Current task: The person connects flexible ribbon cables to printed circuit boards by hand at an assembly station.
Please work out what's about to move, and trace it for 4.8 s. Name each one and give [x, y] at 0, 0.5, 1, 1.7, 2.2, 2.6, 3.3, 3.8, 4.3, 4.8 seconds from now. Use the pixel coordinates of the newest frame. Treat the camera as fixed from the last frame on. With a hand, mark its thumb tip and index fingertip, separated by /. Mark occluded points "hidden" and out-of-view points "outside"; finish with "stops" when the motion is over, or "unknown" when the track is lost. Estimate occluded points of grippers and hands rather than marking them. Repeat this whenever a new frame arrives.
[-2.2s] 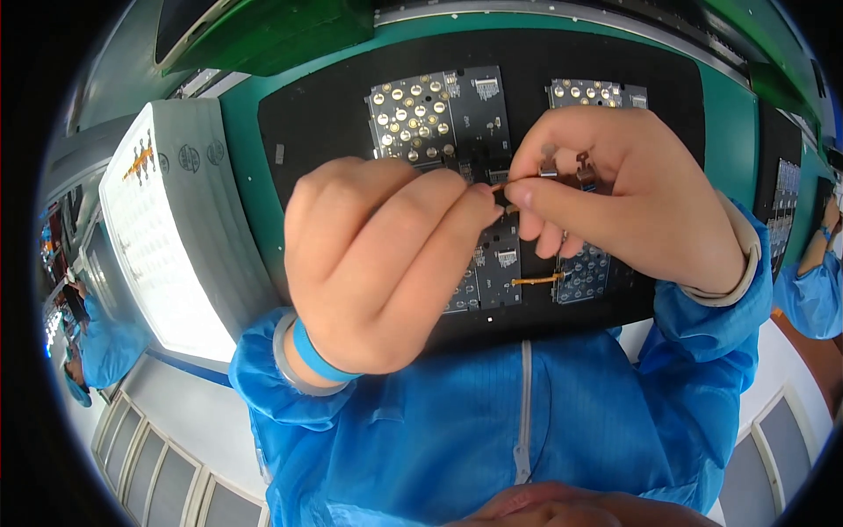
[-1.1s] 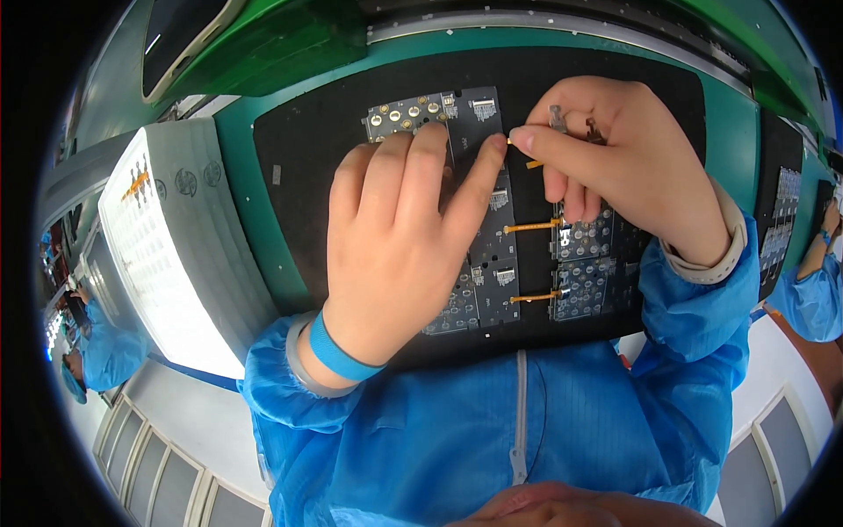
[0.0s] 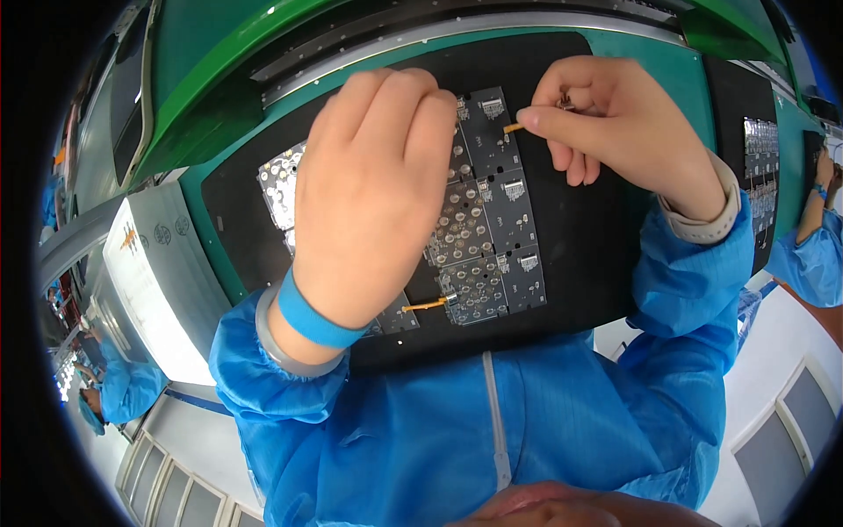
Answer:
left hand: [430, 136]/[451, 104] [443, 183]/[482, 131] [451, 185]/[496, 131] [133, 267]/[122, 252] [149, 313]/[146, 304] [138, 290]/[134, 282] [146, 323]/[136, 313] [492, 322]/[522, 320] [534, 355]/[561, 351] [482, 319]/[509, 277]
right hand: [526, 117]/[537, 132] [520, 129]/[537, 146] [519, 126]/[534, 140] [613, 112]/[591, 82] [632, 120]/[613, 101] [630, 122]/[609, 111] [581, 181]/[561, 150] [518, 332]/[458, 280] [530, 303]/[468, 268] [526, 279]/[524, 267]

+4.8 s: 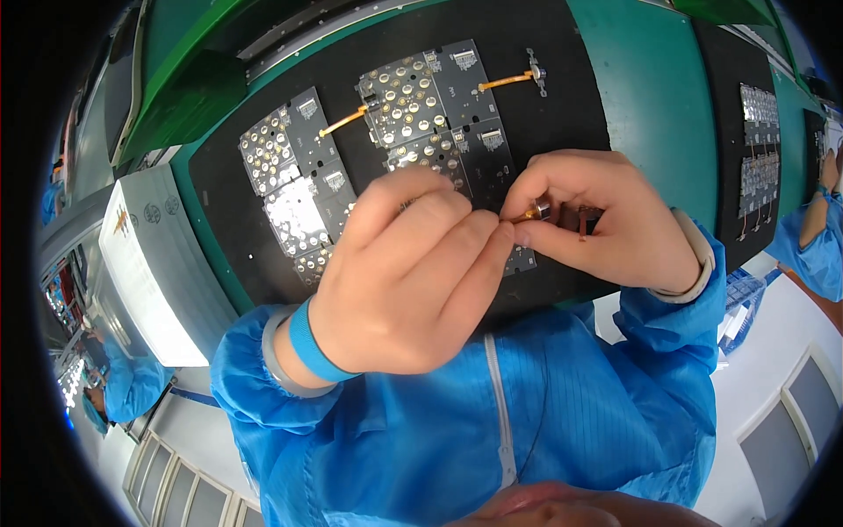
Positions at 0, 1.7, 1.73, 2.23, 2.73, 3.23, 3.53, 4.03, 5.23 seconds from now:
orange flex ribbon cable with metal bracket: [524, 216] [530, 148] [530, 148] [530, 148] [530, 148] [530, 148] [530, 148] [530, 148] hidden
orange flex ribbon cable with metal bracket: [580, 221] [549, 245] [549, 249] [544, 255] [540, 260] [545, 227] [541, 229] [543, 230] hidden
black mat carrying circuit boards: [393, 165] [393, 165] [393, 165] [393, 165] [393, 165] [393, 165] [393, 165] [393, 165] [704, 171]
left hand: [476, 280]/[503, 229] [504, 285]/[522, 243] [503, 290]/[521, 254] [524, 316]/[539, 305] [491, 281]/[504, 253] [490, 312]/[502, 294] [471, 280]/[491, 231] [477, 279]/[515, 231] [455, 334]/[483, 239]
right hand: [522, 236]/[519, 223] [523, 281]/[504, 162] [522, 286]/[502, 169] [539, 281]/[518, 239] [536, 268]/[529, 240] [553, 234]/[553, 224] [546, 234]/[548, 225] [550, 238]/[552, 229] [750, 297]/[746, 269]

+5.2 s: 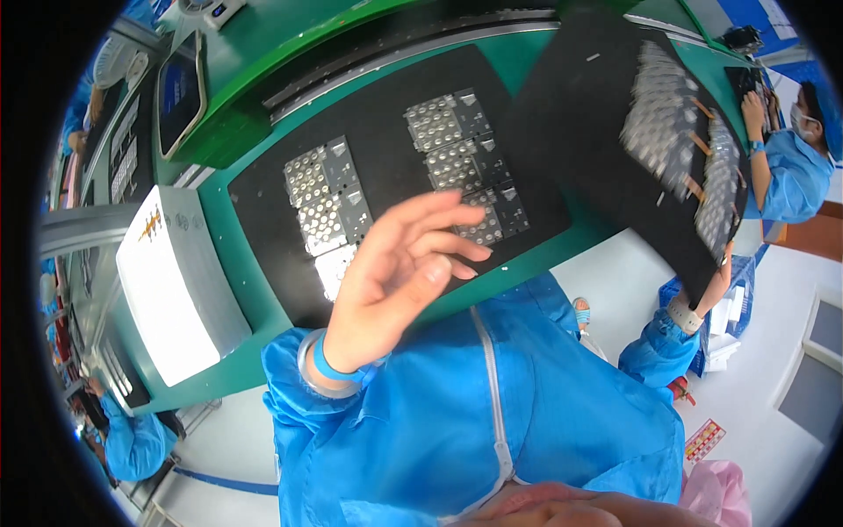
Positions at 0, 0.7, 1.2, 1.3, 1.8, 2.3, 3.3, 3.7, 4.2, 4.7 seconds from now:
black mat carrying circuit boards: [639, 152] [685, 119] [669, 110] stops
orange flex ribbon cable with metal bracket: hidden hidden [162, 211] [162, 212] [310, 265] [344, 210] [385, 168] [386, 168] [387, 163] [382, 157]
orange flex ribbon cable with metal bracket: hidden hidden hidden hidden hidden hidden hidden hidden [402, 178] [397, 233]
left hand: [438, 265]/[448, 194] [211, 301]/[196, 275] [153, 223]/[152, 209] [151, 227]/[150, 213] [290, 292]/[290, 262] [340, 233]/[327, 214] [333, 218]/[333, 180] [345, 223]/[355, 174] [344, 219]/[365, 173] [373, 264]/[369, 238]
right hand: [726, 249]/[714, 227] [732, 212]/[724, 212] [720, 157]/[714, 159] [710, 140]/[703, 141] [409, 215]/[377, 159] [359, 206]/[368, 204] [388, 162]/[406, 172] [389, 161]/[409, 174] [397, 177]/[414, 177] [389, 236]/[396, 244]

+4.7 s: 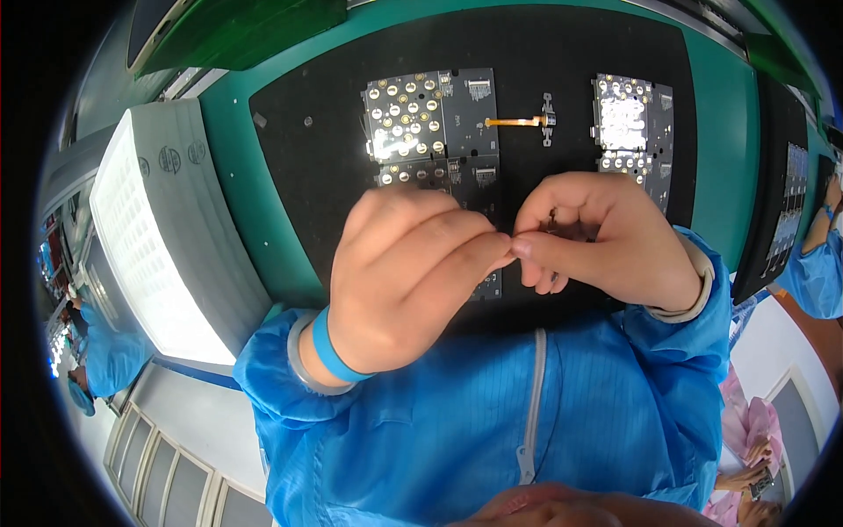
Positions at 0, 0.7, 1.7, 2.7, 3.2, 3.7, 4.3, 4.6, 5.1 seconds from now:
orange flex ribbon cable with metal bracket: [527, 242] [510, 240] [490, 283] [509, 316] [511, 270] [524, 216] [520, 203] stops
left hand: [477, 266]/[488, 239] [460, 252]/[471, 235] [472, 299]/[467, 270] [495, 336]/[487, 323] [441, 313]/[431, 296] [452, 275]/[464, 239] [449, 242]/[466, 200] [445, 239]/[475, 198] [441, 240]/[484, 194]
right hand: [521, 249]/[518, 252] [505, 239]/[510, 248] [505, 292]/[505, 271] [516, 328]/[513, 299] [507, 283]/[512, 270] [522, 228]/[533, 233] [516, 200]/[529, 210] [515, 199]/[529, 210] [573, 205]/[571, 181]

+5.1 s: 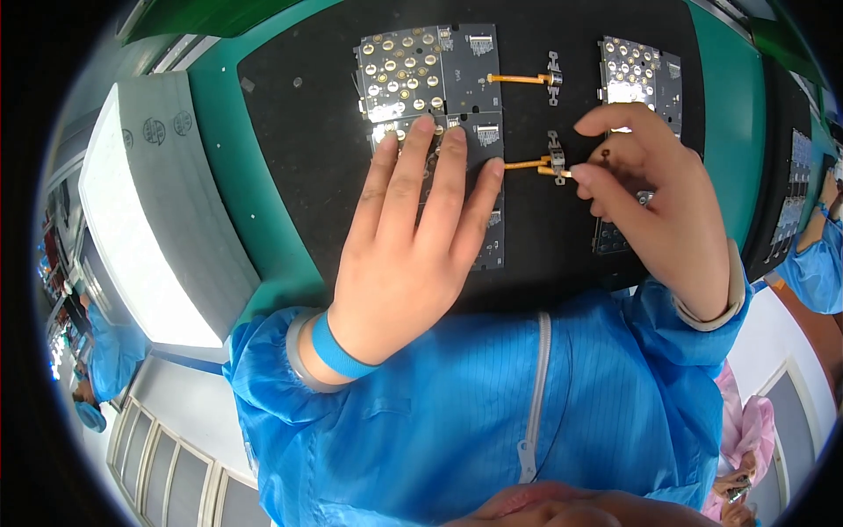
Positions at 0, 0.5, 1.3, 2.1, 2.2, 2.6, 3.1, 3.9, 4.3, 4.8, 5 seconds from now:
orange flex ribbon cable with metal bracket: [569, 173] [535, 281] [522, 231] [525, 234] [524, 234] [527, 242] stops
left hand: [443, 208]/[490, 160] [498, 293]/[508, 272] [447, 276]/[462, 262] [446, 272]/[494, 229] [446, 273]/[493, 230] [436, 134]/[459, 75] [445, 139]/[460, 82] [450, 134]/[485, 79] [438, 125]/[480, 66] [448, 110]/[471, 62] unknown
right hand: [584, 174]/[582, 149] [552, 283]/[545, 270] [525, 235]/[530, 233] [529, 244]/[529, 234] [544, 237]/[544, 213] [534, 91]/[532, 73] [531, 96]/[530, 85] [533, 96]/[532, 81] [696, 58]/[704, 40] unknown

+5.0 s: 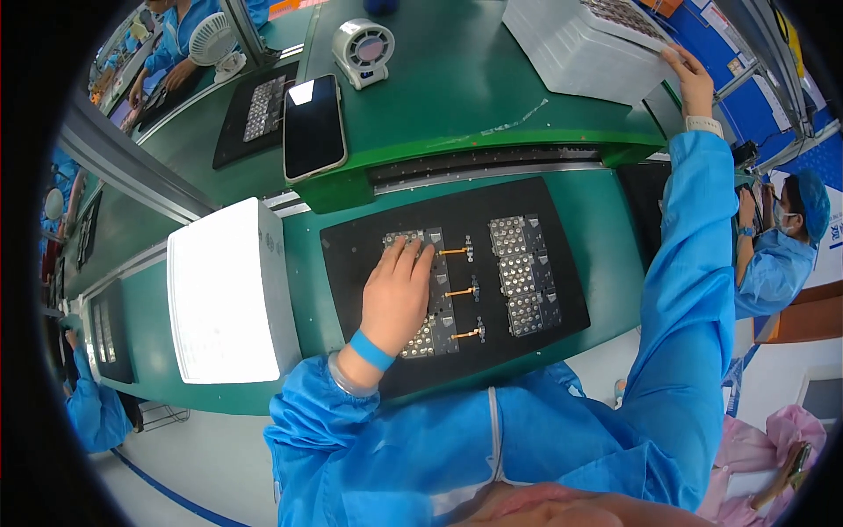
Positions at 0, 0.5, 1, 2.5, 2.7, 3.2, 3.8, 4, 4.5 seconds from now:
white plastic tray full of ribbon cables: [626, 20] [642, 37] [325, 227] [215, 293] stops
small bunch of orange ribbon cables: hidden hidden hidden [241, 350] [244, 352] [232, 351] [221, 369] [364, 384] [518, 302]
right hand: [663, 52]/[667, 45] [732, 122]/[733, 104] [493, 258]/[501, 218] [359, 386]/[320, 364] [387, 374]/[358, 356] [419, 365]/[400, 349] [421, 365]/[402, 345] [415, 378]/[376, 346] [527, 309]/[518, 327]

